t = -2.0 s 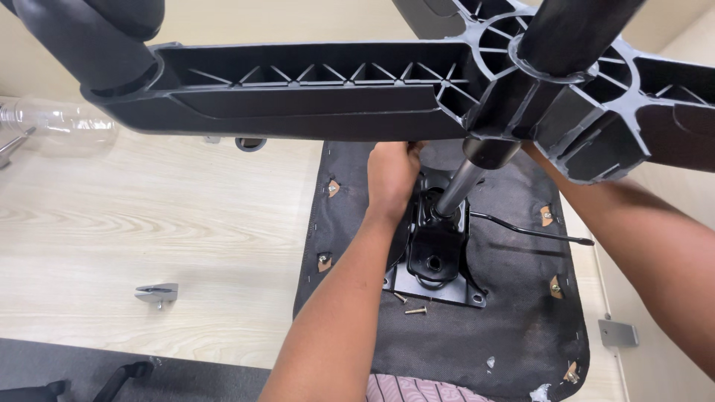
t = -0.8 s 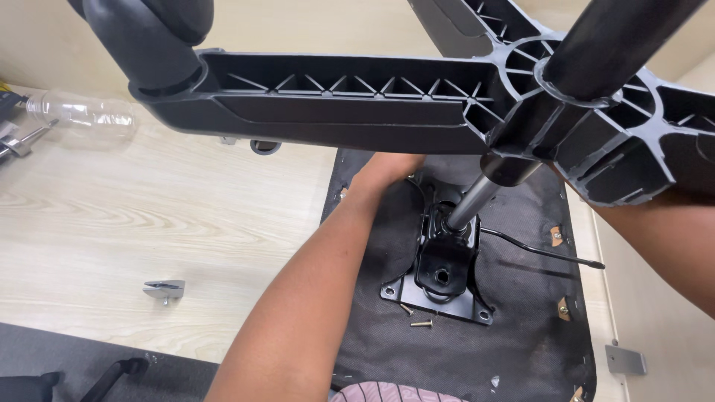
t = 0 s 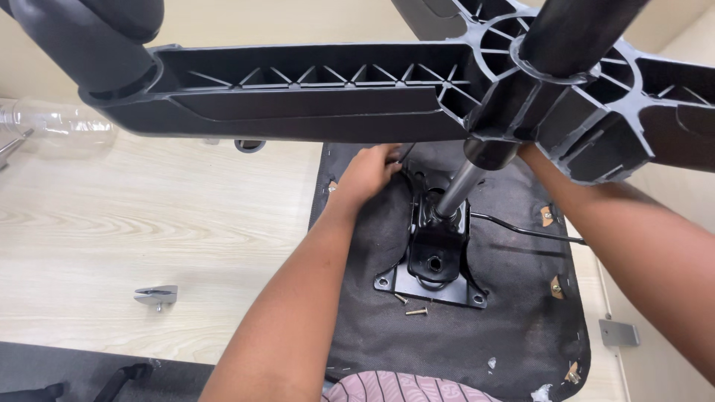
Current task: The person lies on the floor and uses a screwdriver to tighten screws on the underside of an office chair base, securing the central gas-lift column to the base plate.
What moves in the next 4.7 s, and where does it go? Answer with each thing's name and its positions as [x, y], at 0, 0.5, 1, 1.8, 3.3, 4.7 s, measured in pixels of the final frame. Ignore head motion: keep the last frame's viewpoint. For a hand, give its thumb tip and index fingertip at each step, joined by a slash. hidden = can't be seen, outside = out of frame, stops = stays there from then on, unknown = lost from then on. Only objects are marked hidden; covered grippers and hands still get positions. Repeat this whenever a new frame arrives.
black-handled screwdriver: [401, 153] [404, 143] [394, 140] [403, 133] [345, 268] [376, 246]
left hand: [401, 164]/[401, 145] [423, 139]/[422, 128] [402, 128]/[400, 123] [415, 88]/[416, 79] [421, 245]/[391, 203] [427, 240]/[405, 222]
right hand: [475, 130]/[474, 130] [455, 130]/[448, 136] [474, 144]/[447, 171] [471, 154]/[458, 192] [514, 237]/[570, 222] [445, 279]/[477, 227]

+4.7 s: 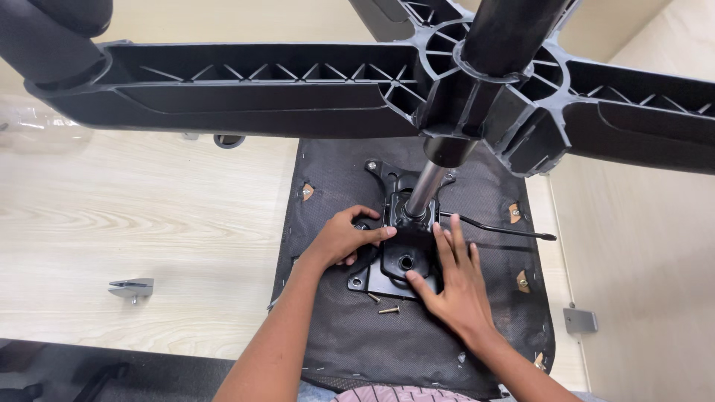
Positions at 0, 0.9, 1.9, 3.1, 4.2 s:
black-handled screwdriver: [346, 241] [347, 231] [320, 147] [365, 141] hidden
left hand: [394, 234]/[376, 219] [390, 232]/[370, 220] [339, 138]/[338, 155] [362, 114]/[369, 117] [380, 126]/[390, 130]
right hand: [412, 271]/[442, 221] [401, 279]/[439, 221] [405, 280]/[430, 233] stops

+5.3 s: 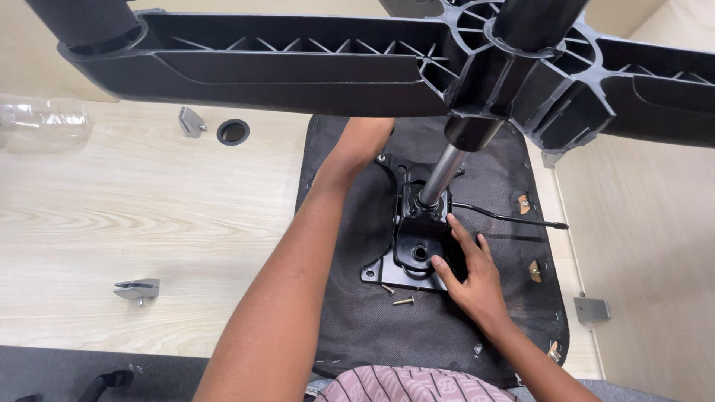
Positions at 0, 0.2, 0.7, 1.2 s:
left hand: [395, 101]/[398, 100] [394, 106]/[398, 97] [416, 104]/[417, 103] [409, 87]/[402, 86]

